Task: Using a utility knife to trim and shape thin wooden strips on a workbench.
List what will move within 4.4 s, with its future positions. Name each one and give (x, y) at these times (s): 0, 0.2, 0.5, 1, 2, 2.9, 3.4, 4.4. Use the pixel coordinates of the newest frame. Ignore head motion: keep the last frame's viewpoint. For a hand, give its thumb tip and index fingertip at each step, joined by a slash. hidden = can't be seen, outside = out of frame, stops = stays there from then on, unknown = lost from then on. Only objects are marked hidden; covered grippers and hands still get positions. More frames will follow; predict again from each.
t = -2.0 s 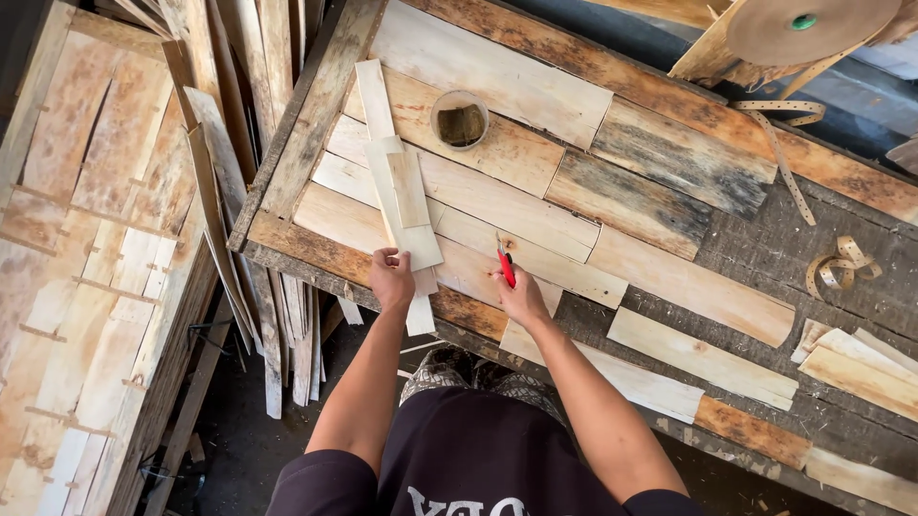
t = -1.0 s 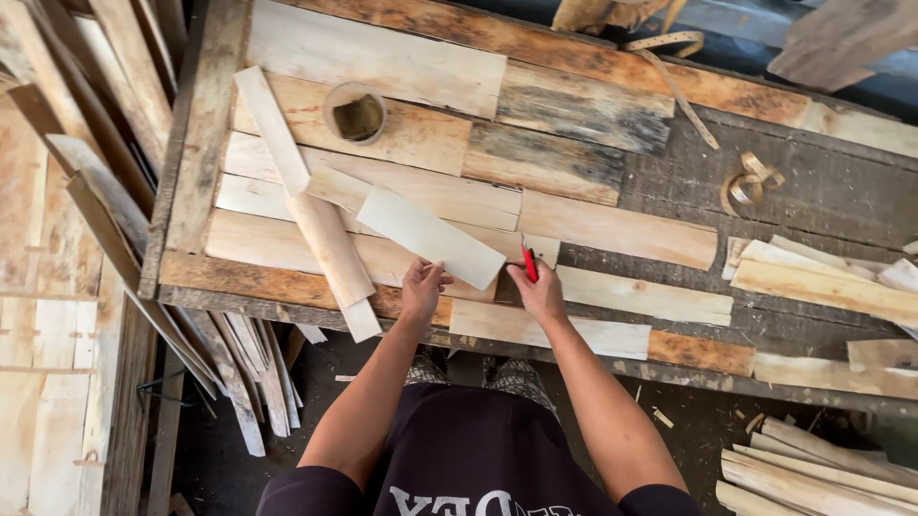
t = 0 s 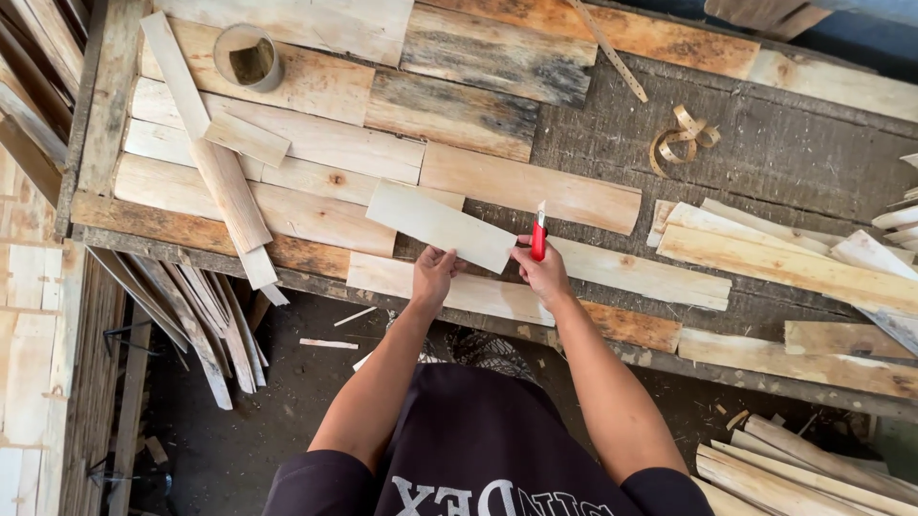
red utility knife: (539, 236) (548, 243) (558, 246) (559, 243) (575, 256) (768, 224) (683, 253) (495, 225)
short wide pale veneer strip: (440, 226) (453, 230) (473, 220) (473, 226) (478, 220) stops
long pinkish-white veneer strip: (450, 290) (450, 290) (450, 290) (456, 291) (532, 271) (803, 250) (791, 253) (791, 253)
long cream veneer strip with a knot: (637, 274) (637, 274) (637, 274) (637, 274) (637, 274) (647, 270) (661, 270) (544, 304)
left hand: (454, 250)/(454, 254) (466, 255)/(467, 255) (475, 271)/(467, 258) (467, 277)/(463, 277) (455, 234)/(434, 213) (625, 256)/(627, 225) (628, 256)/(628, 245) (446, 259)/(447, 241)
right hand: (514, 250)/(518, 241) (521, 254)/(527, 249) (531, 253)/(540, 242) (538, 249)/(542, 237) (556, 260)/(574, 268) (746, 246)/(796, 210) (673, 266)/(688, 252) (484, 250)/(502, 210)

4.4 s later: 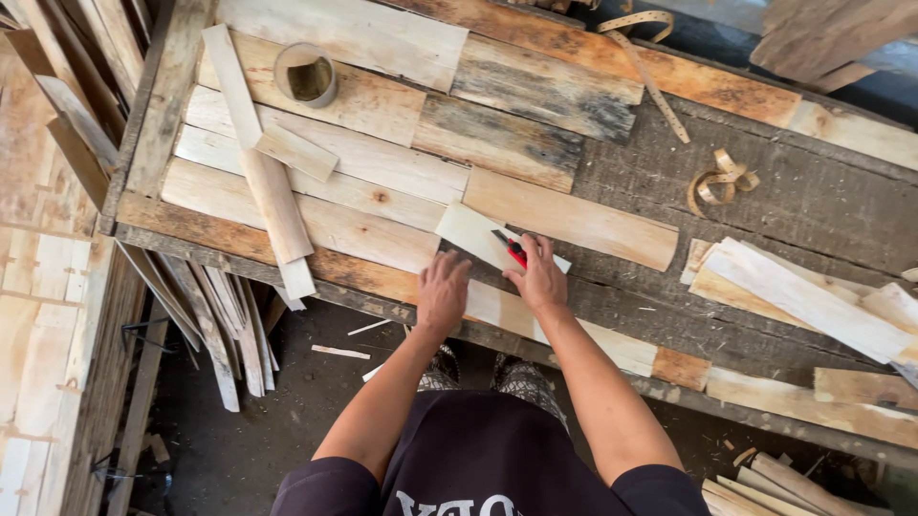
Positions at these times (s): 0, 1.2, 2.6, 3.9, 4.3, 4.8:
red utility knife: (515, 251) (512, 253) (507, 252) (575, 266) stops
short wide pale veneer strip: (498, 242) (496, 269) stops
left hand: (465, 282)/(467, 264) (414, 271)/(424, 256) (415, 270)/(426, 264) stops
right hand: (503, 274)/(523, 236) (509, 263)/(520, 256) (509, 261)/(517, 256) (564, 271)/(576, 272) stops

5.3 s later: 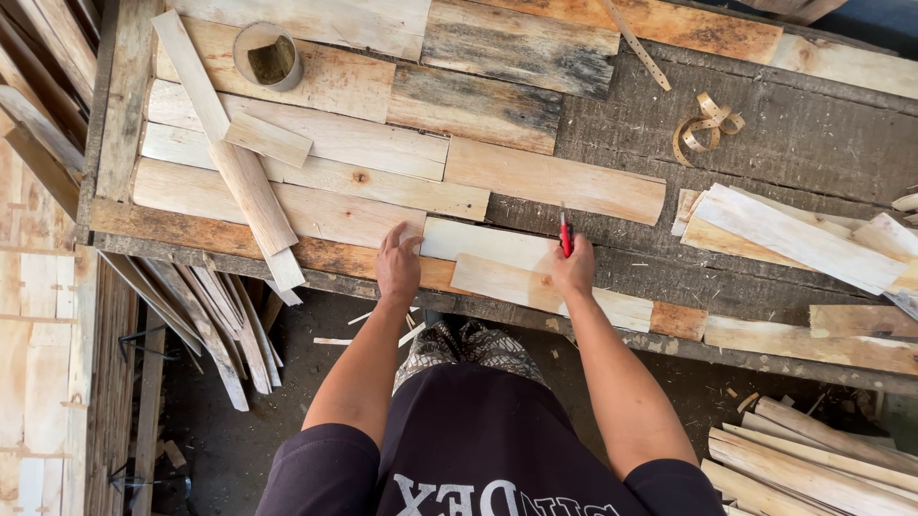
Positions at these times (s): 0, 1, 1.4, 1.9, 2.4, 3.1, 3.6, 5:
red utility knife: (565, 236) (518, 251) (512, 222) (517, 212) (518, 214) (502, 217) (575, 235) (573, 242)
long cream veneer strip with a knot: (551, 294) (567, 274) (574, 240) (572, 223) stops
right hand: (558, 246)/(563, 238) (521, 287)/(526, 243) (519, 251)/(519, 208) (518, 243)/(524, 190) (517, 237)/(528, 192) (503, 225)/(513, 202) (570, 243)/(576, 238) (566, 247)/(567, 242)

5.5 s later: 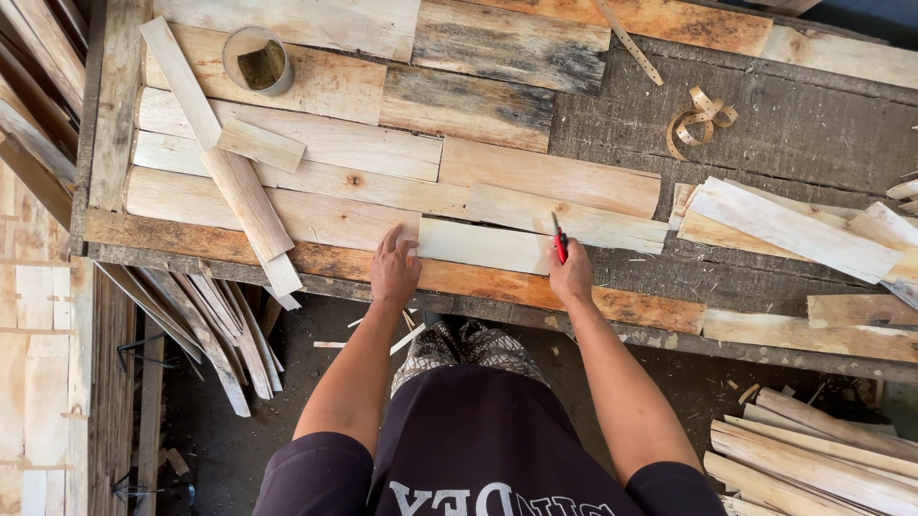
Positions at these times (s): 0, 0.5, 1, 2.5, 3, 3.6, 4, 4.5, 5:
red utility knife: (559, 242) (553, 244) (552, 245) (534, 254) (535, 254) (542, 218) (532, 208) (529, 203) (538, 181)
long cream veneer strip with a knot: (567, 218) (567, 218) (567, 218) (567, 218) (567, 218) (568, 221) (568, 222) (566, 221) (582, 203)
left hand: (413, 259)/(414, 246) (413, 258)/(413, 245) (412, 259)/(414, 245) (473, 284)/(466, 249) (472, 285)/(468, 239) stops
right hand: (552, 248)/(559, 242) (541, 256)/(556, 240) (540, 256)/(556, 240) (515, 281)/(539, 243) (520, 280)/(541, 244) (536, 239)/(549, 207) (530, 237)/(542, 195) (532, 228)/(540, 199) (543, 190)/(548, 181)

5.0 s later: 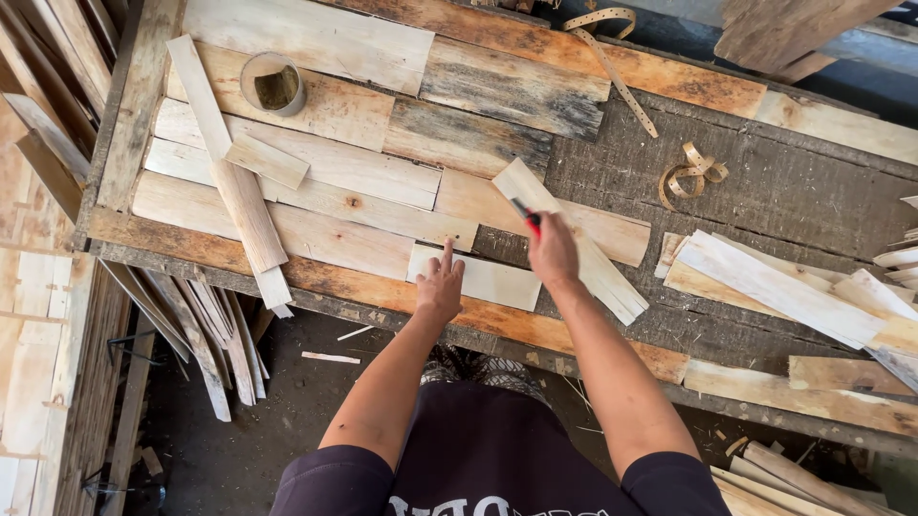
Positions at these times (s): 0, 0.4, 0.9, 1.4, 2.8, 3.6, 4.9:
red utility knife: (529, 218) (477, 233) (475, 231) (473, 236) (530, 260) stops
long cream veneer strip with a knot: (571, 242) (567, 240) (567, 240) (567, 240) (557, 255) (570, 268) (568, 267)
left hand: (462, 312)/(455, 265) (459, 313)/(458, 256) (459, 314)/(461, 246) (459, 315)/(460, 245) (460, 314)/(460, 252) (461, 317)/(463, 246) (458, 315)/(471, 249)
right hand: (533, 227)/(539, 218) (480, 245)/(482, 219) (478, 245)/(481, 225) (478, 250)/(480, 228) (526, 282)/(542, 247) (543, 276)/(550, 240) (539, 281)/(545, 245)

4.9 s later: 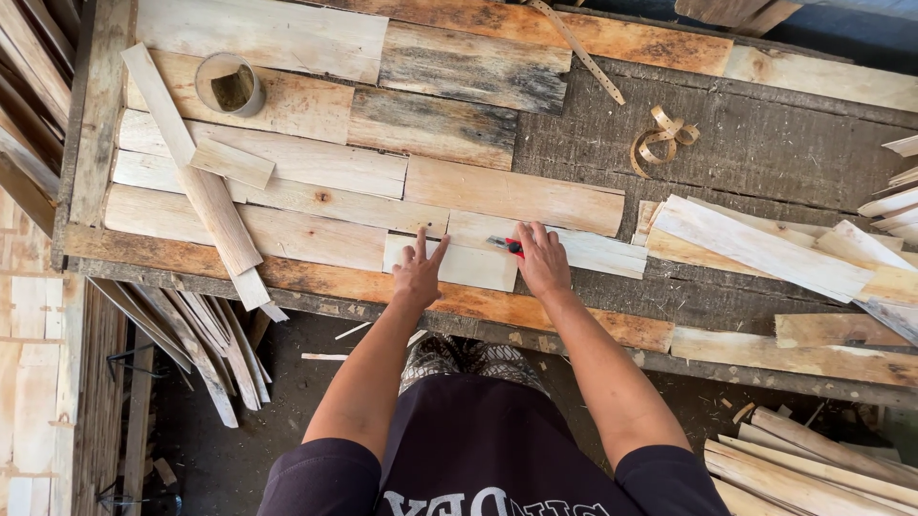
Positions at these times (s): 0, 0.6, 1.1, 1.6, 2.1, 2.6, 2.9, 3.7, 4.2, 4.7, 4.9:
red utility knife: (511, 245) (512, 240) (516, 242) (517, 248) (515, 240) (515, 241) (516, 240) (520, 235) (525, 221) (529, 214) (529, 214)
right hand: (519, 260)/(522, 223) (517, 256)/(520, 227) (516, 255)/(522, 230) (515, 259)/(524, 245) (508, 251)/(523, 238) (510, 252)/(524, 240) (512, 252)/(524, 240) (517, 244)/(527, 226) (521, 231)/(531, 218) (529, 222)/(538, 217) (528, 223)/(537, 217)

